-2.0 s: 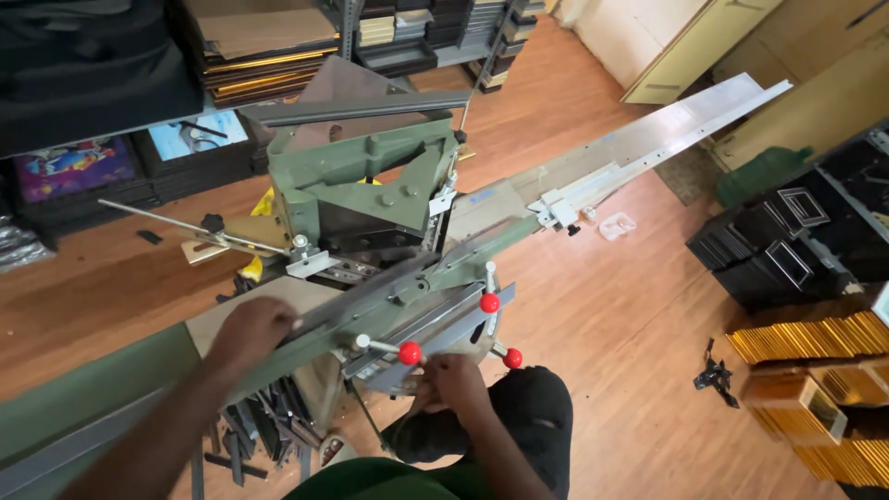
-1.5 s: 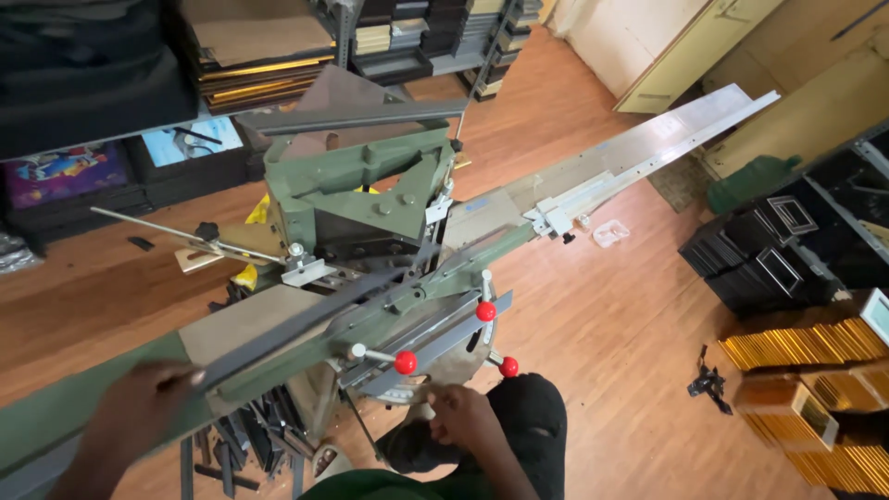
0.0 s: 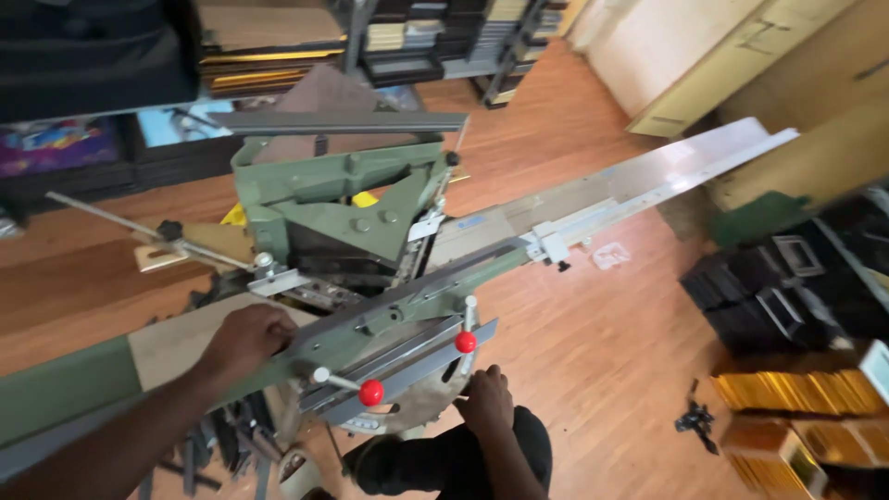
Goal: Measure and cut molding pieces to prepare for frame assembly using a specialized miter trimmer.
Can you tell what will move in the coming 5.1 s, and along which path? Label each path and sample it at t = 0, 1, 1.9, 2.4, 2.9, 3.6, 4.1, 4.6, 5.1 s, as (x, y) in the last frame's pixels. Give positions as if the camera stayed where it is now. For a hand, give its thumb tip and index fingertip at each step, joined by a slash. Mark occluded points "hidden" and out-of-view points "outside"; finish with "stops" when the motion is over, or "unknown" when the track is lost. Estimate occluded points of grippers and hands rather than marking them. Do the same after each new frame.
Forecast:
long gray molding strip: (257, 353) (264, 356) (254, 358) (252, 360) (247, 365) (246, 366) (231, 372) (213, 377) (187, 388)
trimmer lever with red knob: (489, 386) (486, 400) (490, 390) (504, 368) (484, 393) (493, 382) (503, 351) (489, 394) (499, 348)
left hand: (284, 340)/(287, 332) (296, 338)/(279, 339) (288, 338)/(275, 339) (291, 340)/(274, 346) (285, 346)/(267, 342) (278, 337)/(273, 343) (284, 339)/(270, 344) (282, 342)/(273, 343) (283, 344)/(264, 347)
right hand: (459, 397)/(470, 382) (458, 396)/(467, 390) (460, 384)/(467, 380) (474, 361)/(483, 353) (457, 382)/(464, 378) (462, 378)/(476, 376) (468, 354)/(475, 348) (466, 388)/(470, 382) (468, 360)/(475, 351)

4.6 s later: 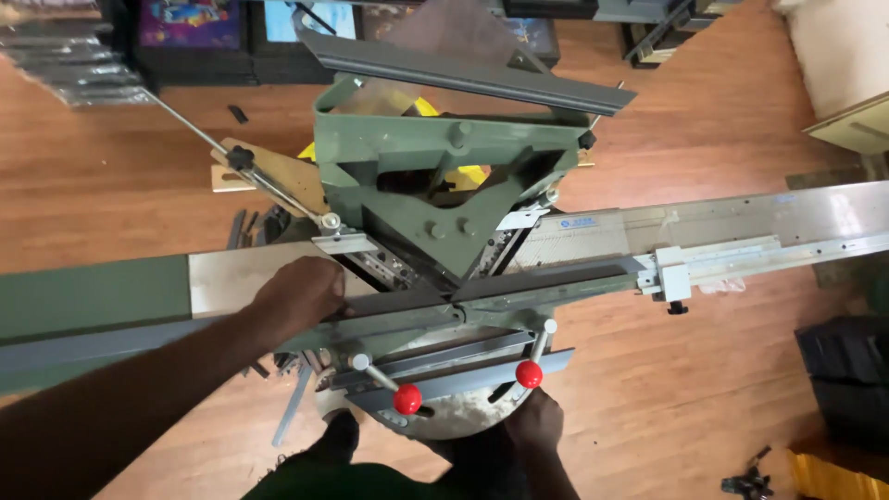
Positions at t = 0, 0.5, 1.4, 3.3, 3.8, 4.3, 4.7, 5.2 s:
long gray molding strip: (264, 319) (237, 324) (221, 334) (194, 347) (209, 334) (218, 332) (251, 333) (300, 325)
trimmer lever with red knob: (535, 417) (562, 373) (526, 438) hidden outside outside outside (513, 454)
left hand: (338, 302)/(330, 300) (339, 304)/(320, 302) (330, 316)/(317, 310) (318, 320)/(313, 315) (251, 335)/(254, 325) (259, 327)/(268, 311) (302, 324)/(302, 314) (315, 324)/(318, 318)
right hand: (510, 395)/(517, 390) (522, 368)/(532, 360) (517, 417)/(527, 411) outside unknown

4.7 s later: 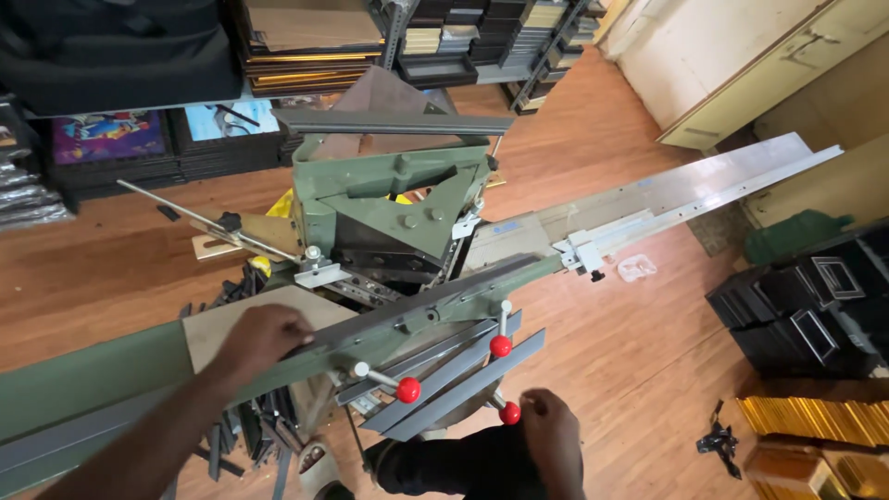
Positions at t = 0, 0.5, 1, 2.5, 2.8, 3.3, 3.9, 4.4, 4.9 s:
long gray molding strip: (264, 357) (306, 340) (287, 348) (290, 343) (292, 341) (291, 342) (291, 344) (285, 348) (279, 350)
trimmer lever with red knob: (510, 412) (510, 392) (507, 396) (510, 395) (526, 377) (521, 386) (527, 365) (520, 387) (528, 360)
left hand: (308, 340)/(306, 333) (320, 336)/(320, 332) (311, 337)/(307, 334) (316, 329)/(315, 328) (318, 328)/(317, 323) (326, 332)/(317, 329) (330, 335)/(316, 330) (317, 337)/(312, 331) (316, 336)/(310, 332)
right hand: (523, 398)/(527, 393) (486, 393)/(490, 389) (484, 392)/(492, 392) (487, 383)/(498, 386) (495, 367)/(503, 362) (492, 375)/(502, 374) (492, 361)/(503, 357) (490, 369)/(500, 366) (497, 364)/(506, 358)

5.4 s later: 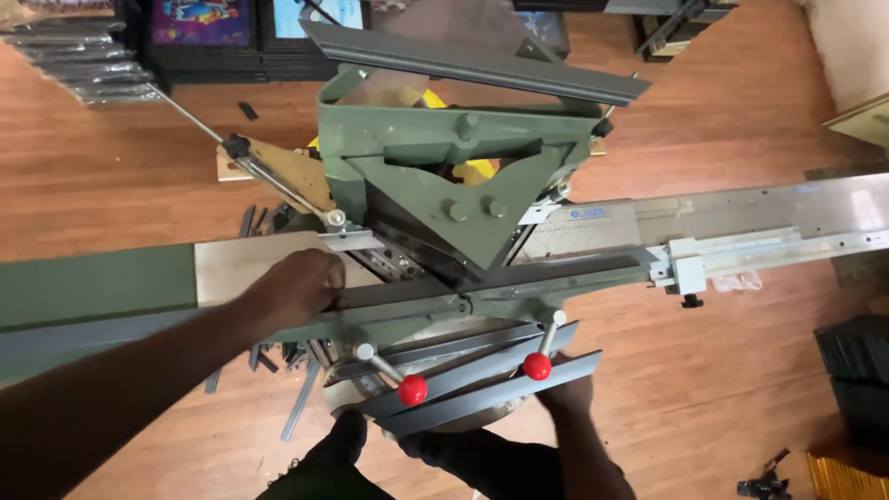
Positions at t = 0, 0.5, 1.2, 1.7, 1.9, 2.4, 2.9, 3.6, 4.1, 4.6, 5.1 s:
long gray molding strip: (271, 308) (236, 309) (236, 319) (194, 326) (191, 328) (214, 334) (234, 309) (259, 295) (295, 302) (302, 297) (294, 311)
short gray mitered molding piece: hidden (563, 277) (563, 277) (547, 279) (534, 280) (598, 408) (463, 399) (467, 380) stops
trimmer lever with red knob: (567, 389) (574, 373) (532, 434) stops
left hand: (338, 299)/(329, 292) (334, 295)/(329, 292) (340, 295)/(334, 292) (330, 292)/(318, 294) (330, 291)/(318, 293) (326, 298)/(315, 299) (263, 294)/(267, 286) (310, 284)/(319, 273) (345, 291)/(347, 284) (325, 295)/(330, 284) (330, 313)/(319, 304)
right hand: (510, 376)/(522, 375) (511, 373)/(523, 370) (571, 412)/(586, 394) (606, 278)/(580, 267) (618, 273)/(604, 267) (567, 432)/(567, 424) (502, 397)/(503, 399) (474, 405)/(501, 385) (505, 430)/(510, 420) (527, 435)/(541, 425) (513, 406)/(519, 405)

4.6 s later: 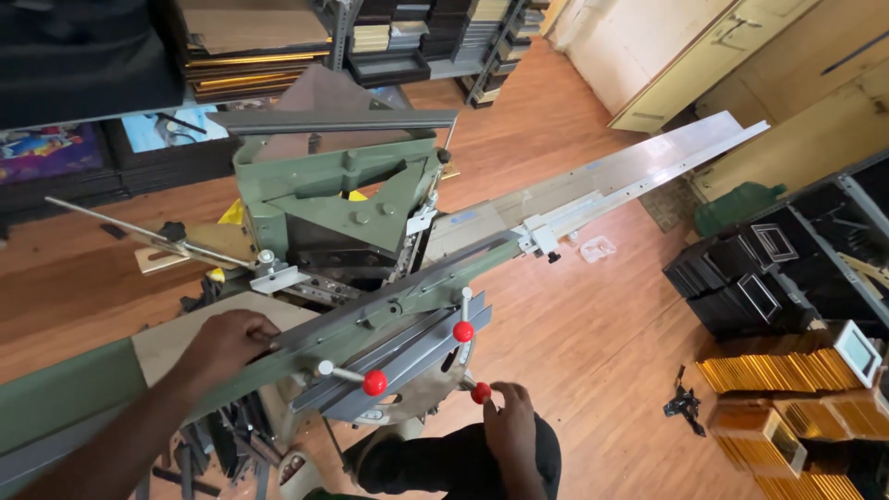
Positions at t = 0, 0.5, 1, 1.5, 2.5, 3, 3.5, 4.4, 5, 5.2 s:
long gray molding strip: (250, 356) (246, 369) (256, 365) (266, 361) (260, 362) (261, 361) (260, 365) (252, 364) (259, 364) (233, 373)
trimmer lever with red knob: (481, 393) (488, 402) (488, 400) (498, 380) (502, 368) (501, 378) (509, 367) (507, 351) (501, 372) (506, 348)
left hand: (272, 347)/(274, 336) (282, 359)/(269, 356) (281, 354)/(268, 355) (286, 358)/(269, 353) (280, 353)/(267, 354) (288, 354)/(271, 348) (286, 355)/(270, 347) (277, 352)/(261, 345) stops
right hand: (487, 401)/(494, 388) (469, 389)/(474, 388) (471, 389)/(474, 384) (476, 366)/(480, 365) (482, 360)/(487, 361) (476, 371)/(480, 367) (486, 360)/(495, 361) (483, 349)/(489, 343) (471, 365)/(485, 363) (481, 346)/(487, 341)

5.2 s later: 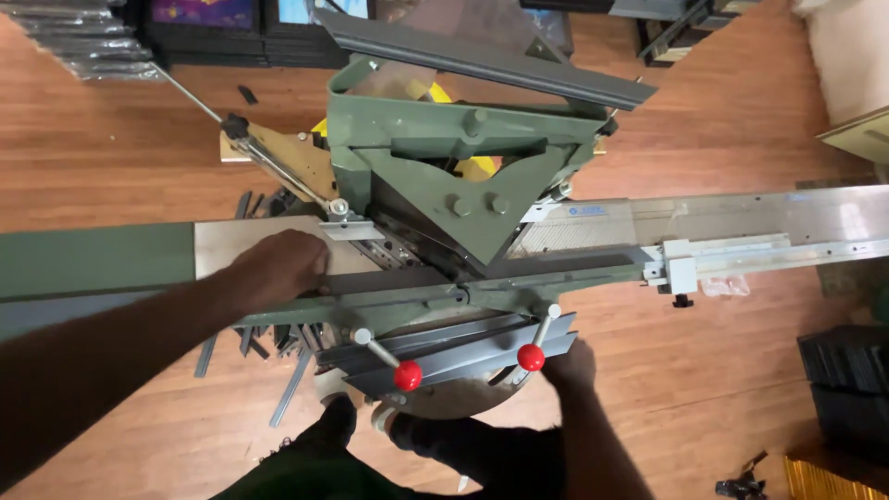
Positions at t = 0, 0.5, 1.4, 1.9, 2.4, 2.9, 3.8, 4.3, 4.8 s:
long gray molding strip: (278, 292) (236, 293) (203, 308) (201, 305) (219, 308) (251, 295) (287, 292) (309, 290) (291, 288)
short gray mitered molding piece: hidden (553, 261) (568, 261) (607, 250) (545, 393) (483, 369) (477, 365) stops
trimmer lever with red knob: (568, 364) (568, 359) (547, 403) stops
left hand: (327, 286)/(311, 273) (323, 282)/(310, 272) (328, 275)/(305, 277) (318, 272)/(304, 272) (320, 277)/(307, 276) (295, 287)/(308, 277) (290, 287)/(299, 278) (365, 277)/(388, 269) (335, 286)/(344, 270)
right hand: (541, 347)/(550, 344) (534, 340)/(544, 334) (625, 300)/(630, 269) (635, 256)/(623, 244) (519, 410)/(517, 389) (478, 369)/(463, 404) (522, 415)/(526, 414) (529, 417)/(532, 418) (454, 403)/(459, 356)

